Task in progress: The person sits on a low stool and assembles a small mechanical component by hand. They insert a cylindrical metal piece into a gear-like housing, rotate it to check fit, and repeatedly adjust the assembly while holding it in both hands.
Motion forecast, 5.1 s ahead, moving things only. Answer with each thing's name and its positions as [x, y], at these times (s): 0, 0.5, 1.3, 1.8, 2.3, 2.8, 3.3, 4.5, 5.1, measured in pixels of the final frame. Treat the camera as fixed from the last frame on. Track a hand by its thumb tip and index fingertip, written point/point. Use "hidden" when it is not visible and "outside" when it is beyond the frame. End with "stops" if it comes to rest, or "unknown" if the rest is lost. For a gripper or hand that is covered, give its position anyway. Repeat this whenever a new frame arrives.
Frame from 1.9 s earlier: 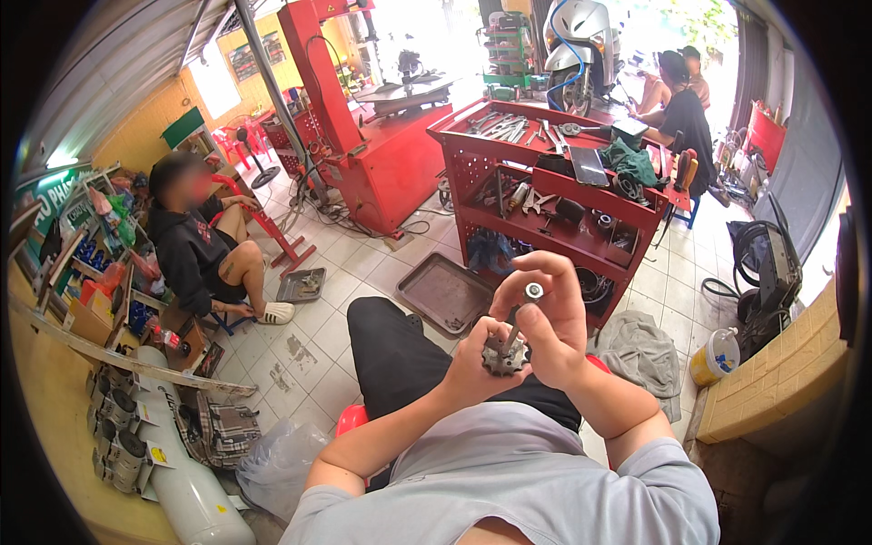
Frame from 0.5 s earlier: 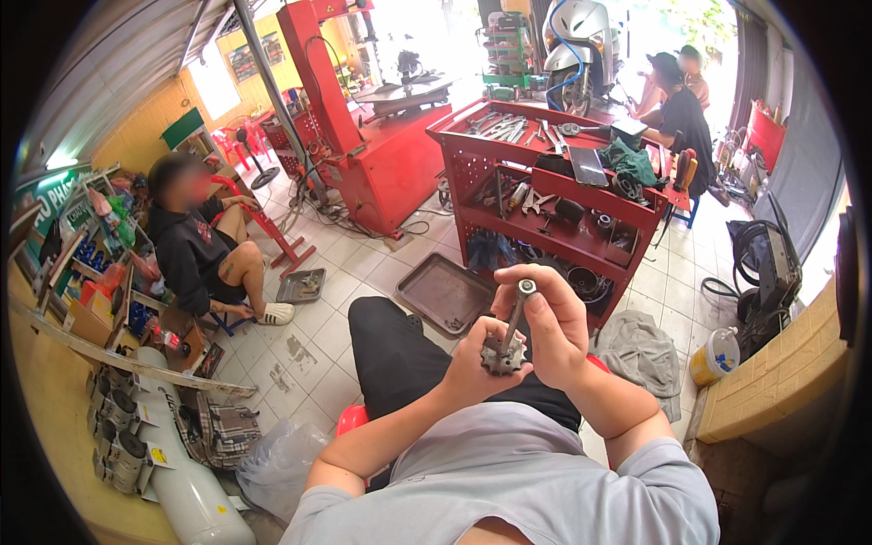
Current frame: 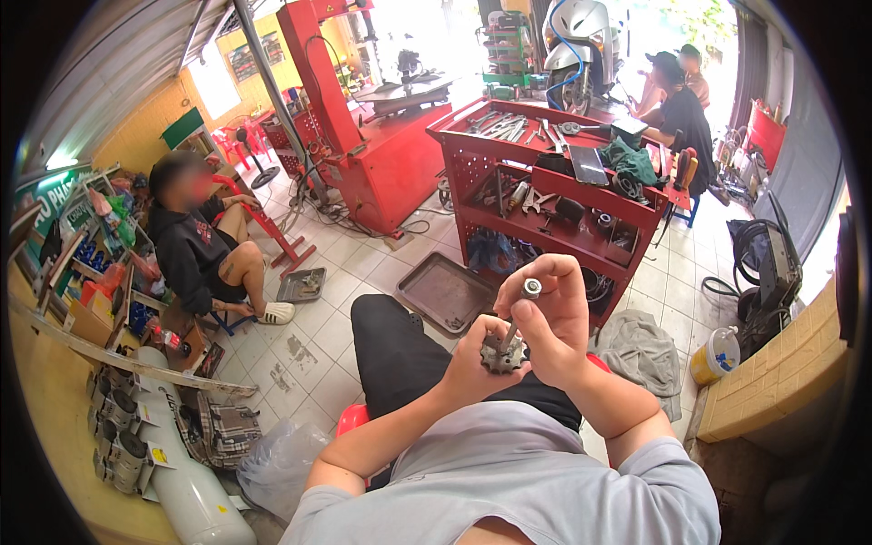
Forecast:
toothed metal gear housing: [503, 353] [501, 352] [482, 355] [473, 364] [471, 360] [465, 354] [465, 354] [436, 284] [460, 313]
metal shaft with hollow cylindrical end: [518, 315] [511, 314] [463, 326] [453, 339] [460, 334] [464, 329] [460, 330] [470, 263] [469, 294]
left hand: [528, 366]/[505, 334] [529, 367]/[505, 335] [510, 371]/[487, 340] [501, 379]/[479, 346] [497, 373]/[468, 344] [489, 371]/[465, 336] [489, 372]/[462, 333] [461, 300]/[434, 263] [489, 324]/[458, 295]
right hand: [526, 298]/[515, 270] [514, 302]/[513, 273] [472, 302]/[457, 273] [459, 327]/[451, 294] [462, 314]/[453, 300] [462, 325]/[457, 294] [459, 330]/[462, 291] [503, 265]/[493, 232] [485, 297]/[481, 269]

